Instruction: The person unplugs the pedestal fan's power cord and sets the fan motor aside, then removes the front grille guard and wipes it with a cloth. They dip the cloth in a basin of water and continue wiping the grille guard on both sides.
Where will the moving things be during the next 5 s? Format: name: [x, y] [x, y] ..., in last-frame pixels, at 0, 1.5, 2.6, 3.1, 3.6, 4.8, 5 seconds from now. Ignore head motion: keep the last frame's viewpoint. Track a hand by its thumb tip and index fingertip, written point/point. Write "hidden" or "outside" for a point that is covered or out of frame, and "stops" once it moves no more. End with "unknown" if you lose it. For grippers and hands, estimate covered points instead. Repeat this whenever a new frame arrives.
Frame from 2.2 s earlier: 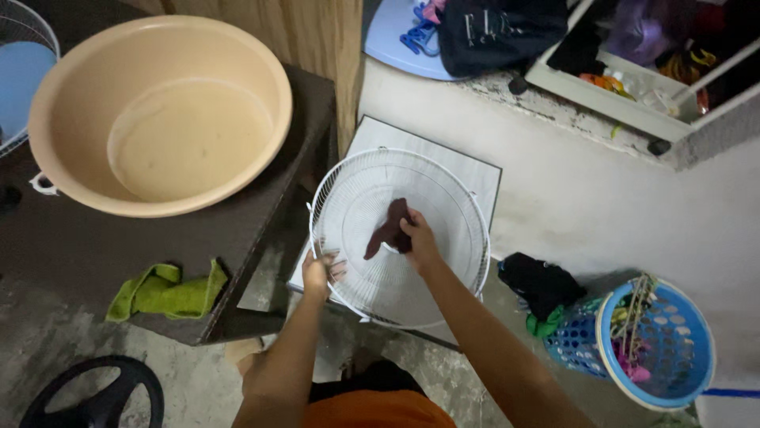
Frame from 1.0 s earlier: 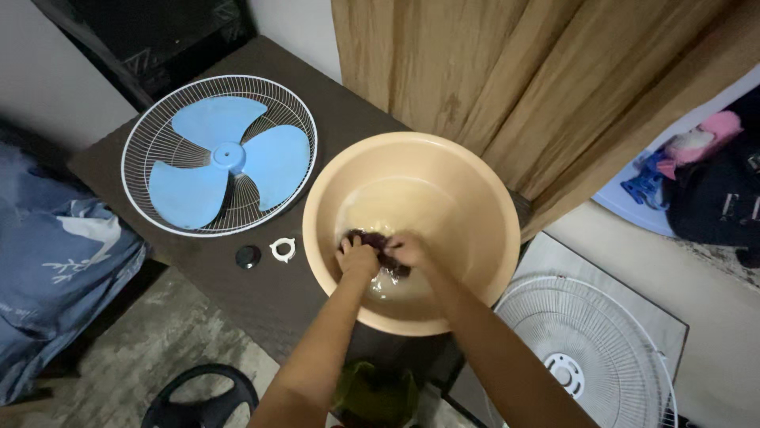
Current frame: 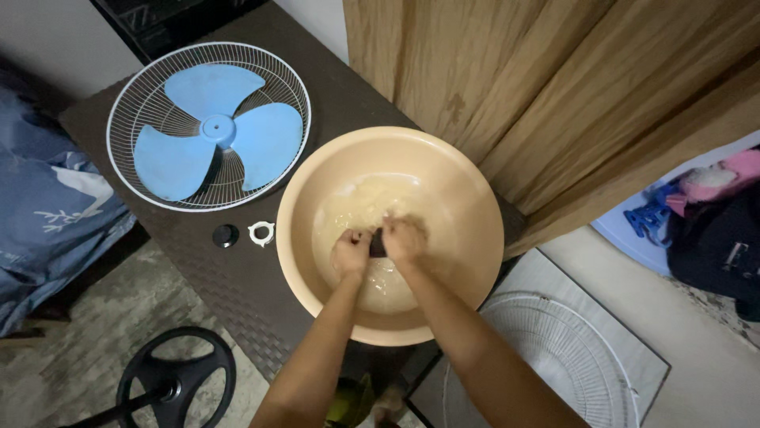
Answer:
dark maroon cloth: [378, 244] [378, 253] [369, 254] [364, 254] [351, 227] [365, 226] [370, 237]
left hand: [367, 233]/[360, 232] [360, 240]/[356, 241] [365, 230]/[375, 239] [355, 236]/[351, 239] [338, 210]/[359, 213] [374, 216]/[374, 209] [368, 213]/[367, 201]
right hand: [387, 218]/[397, 229] [394, 230]/[409, 225] [365, 231]/[364, 233] [372, 261]/[374, 252] [361, 238]/[370, 230] [367, 238]/[372, 222] [365, 245]/[364, 235]

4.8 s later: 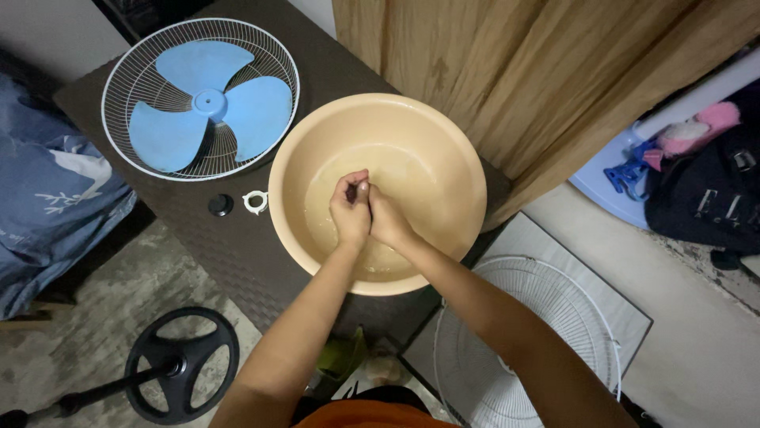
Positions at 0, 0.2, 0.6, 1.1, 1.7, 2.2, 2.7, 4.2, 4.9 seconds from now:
dark maroon cloth: [355, 194] [361, 205] [341, 205] [359, 243] [355, 250] [362, 218] [401, 299] [481, 362] [327, 318]
white wire fan grille with slotted hub: [520, 348] [520, 348] [520, 348] [520, 348] [520, 348] [520, 348] [520, 348] [503, 346] [431, 305]
left hand: [364, 184]/[363, 176] [358, 181]/[357, 169] [341, 185]/[355, 201] [339, 211]/[352, 220] [352, 217]/[351, 223] [352, 219]/[345, 207] [409, 299]/[402, 282] [412, 367]/[416, 358] [297, 352]/[315, 336]
right hand: [358, 205]/[362, 189] [356, 212]/[355, 203] [360, 223]/[365, 222] [363, 234]/[365, 231] [359, 243]/[365, 242] [371, 226]/[373, 205] [426, 285]/[394, 271] [484, 371]/[485, 353] [360, 339]/[328, 331]

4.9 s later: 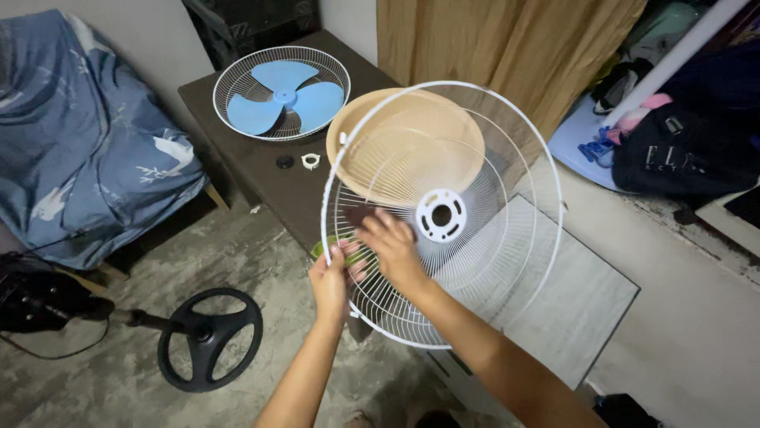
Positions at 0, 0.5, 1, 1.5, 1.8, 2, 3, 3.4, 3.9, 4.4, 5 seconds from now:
dark maroon cloth: [362, 219] [360, 198] [334, 134] [358, 157] [342, 170] [375, 185] [346, 172] [367, 185] [364, 207] [365, 204] [377, 206]
white wire fan grille with slotted hub: [441, 215] [409, 172] [410, 153] [409, 161] [411, 164] [417, 165] [419, 161] [417, 157] [419, 159] [420, 160] [416, 167]
left hand: [336, 250]/[349, 246] [327, 205]/[338, 208] [332, 183]/[343, 190] [334, 200]/[335, 206] [339, 202]/[336, 203] [341, 201]/[336, 197] [347, 199]/[341, 188] [344, 197]/[337, 181] [344, 198]/[340, 179] [341, 185]/[336, 180] [335, 185]/[331, 182]
right hand: [385, 241]/[362, 227] [380, 202]/[368, 198] [345, 154]/[328, 135] [367, 164]/[355, 153] [359, 184]/[338, 170] [390, 189]/[372, 188] [349, 187]/[343, 167] [380, 184]/[364, 185] [383, 207]/[365, 209] [388, 215]/[367, 214] [398, 214]/[378, 214]

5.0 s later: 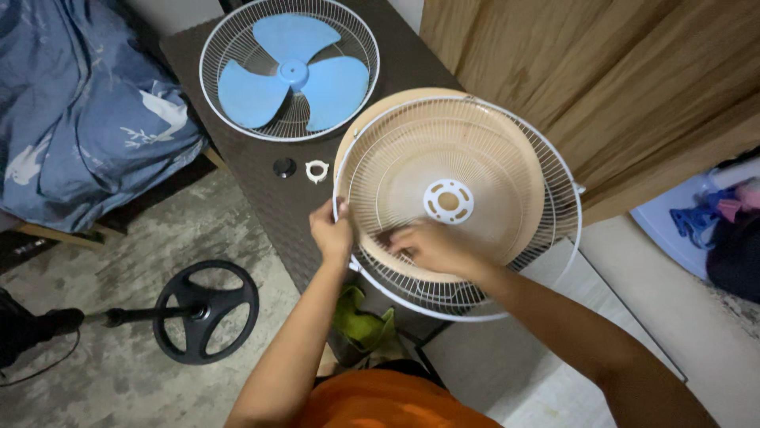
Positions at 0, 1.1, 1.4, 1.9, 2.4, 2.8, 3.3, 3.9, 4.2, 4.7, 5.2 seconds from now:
dark maroon cloth: [392, 239] [374, 157] [409, 119] [379, 132] [390, 118] [424, 89] [417, 114] [446, 68] [432, 59] [367, 91] [232, 201]
white wire fan grille with slotted hub: [448, 201] [432, 152] [418, 161] [427, 161] [439, 164] [438, 182] [446, 187] [464, 187] [439, 188] [417, 192] [331, 259]
left hand: [344, 203]/[340, 198] [312, 202]/[316, 184] [290, 220]/[294, 197] [299, 222]/[298, 197] [313, 224]/[308, 191] [315, 225]/[308, 194] [326, 221]/[322, 192] [339, 214]/[340, 190] [314, 204]/[317, 181] [276, 232]/[278, 205] [189, 356]/[190, 318]
right hand: [415, 253]/[391, 249] [395, 169]/[385, 158] [411, 144]/[410, 129] [372, 156]/[389, 127] [419, 140]/[390, 127] [445, 104]/[429, 104] [424, 121]/[412, 109] [441, 91]/[446, 65] [440, 87]/[439, 57] [393, 108]/[374, 98] [262, 201]/[244, 202]

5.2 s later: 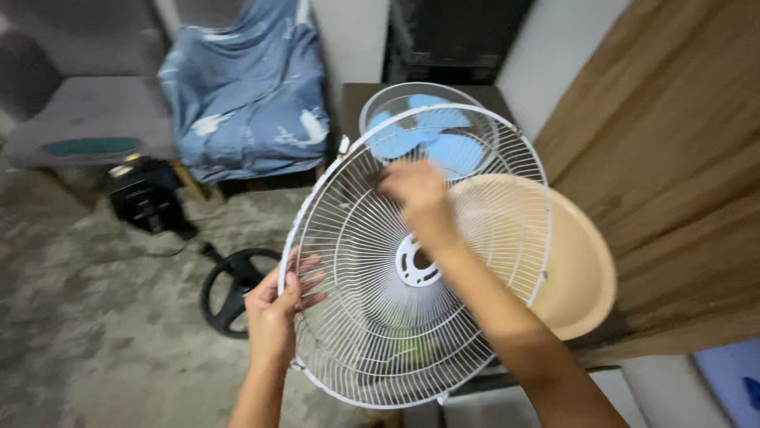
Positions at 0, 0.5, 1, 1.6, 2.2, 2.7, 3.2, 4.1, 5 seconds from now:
dark maroon cloth: [380, 181] [234, 291] [207, 335] [234, 303] [218, 307] [213, 328] [232, 315] [186, 365] [290, 283]
white wire fan grille with slotted hub: [419, 258] [285, 346] [243, 366] [270, 355] [298, 352] [285, 355] [272, 367] [271, 335] [271, 327]
left hand: [293, 273]/[299, 252] [155, 368]/[168, 334] [125, 401]/[131, 361] [173, 392]/[170, 356] [180, 387]/[185, 356] [173, 387]/[176, 357] [163, 397]/[167, 362] [128, 394]/[141, 363] [115, 403]/[131, 370]
right hand: [398, 190]/[388, 184] [249, 300]/[239, 295] [228, 333]/[212, 330] [252, 322]/[237, 308] [233, 307]/[227, 290] [234, 350]/[225, 335] [255, 329]/[240, 327] [212, 389]/[210, 363] [293, 309]/[289, 300]

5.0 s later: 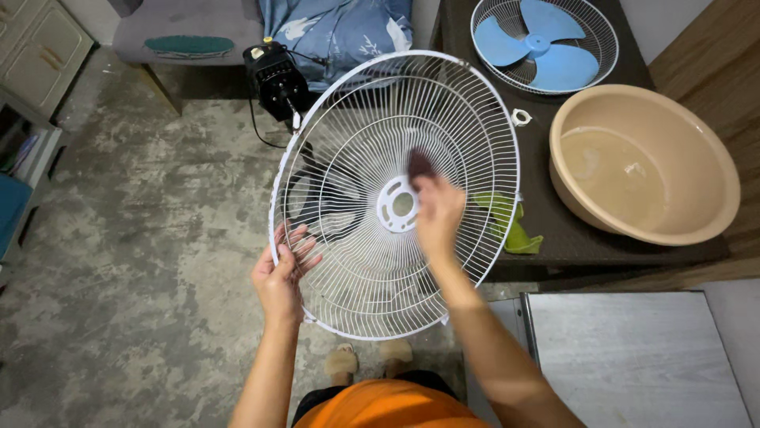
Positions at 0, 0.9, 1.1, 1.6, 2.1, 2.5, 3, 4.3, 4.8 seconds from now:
dark maroon cloth: [419, 168] [403, 189] [379, 237] [380, 220] [392, 224] [352, 269] [377, 261] [449, 190] [436, 179]
white wire fan grille with slotted hub: [401, 204] [414, 192] [417, 200] [413, 196] [414, 193] [410, 195] [378, 174] [423, 213] [418, 212]
left hand: [283, 245]/[286, 226] [292, 242]/[294, 222] [295, 242]/[298, 221] [289, 244]/[291, 223] [293, 243]/[296, 223] [289, 243]/[289, 223] [269, 240]/[268, 223] [309, 252]/[310, 231] [303, 250]/[304, 228]
right hand: [421, 191]/[416, 183] [402, 208]/[401, 181] [361, 253]/[343, 232] [366, 234]/[351, 221] [414, 211]/[403, 191] [376, 279]/[355, 280] [380, 275]/[368, 266] [442, 205]/[448, 187] [434, 199]/[434, 180]

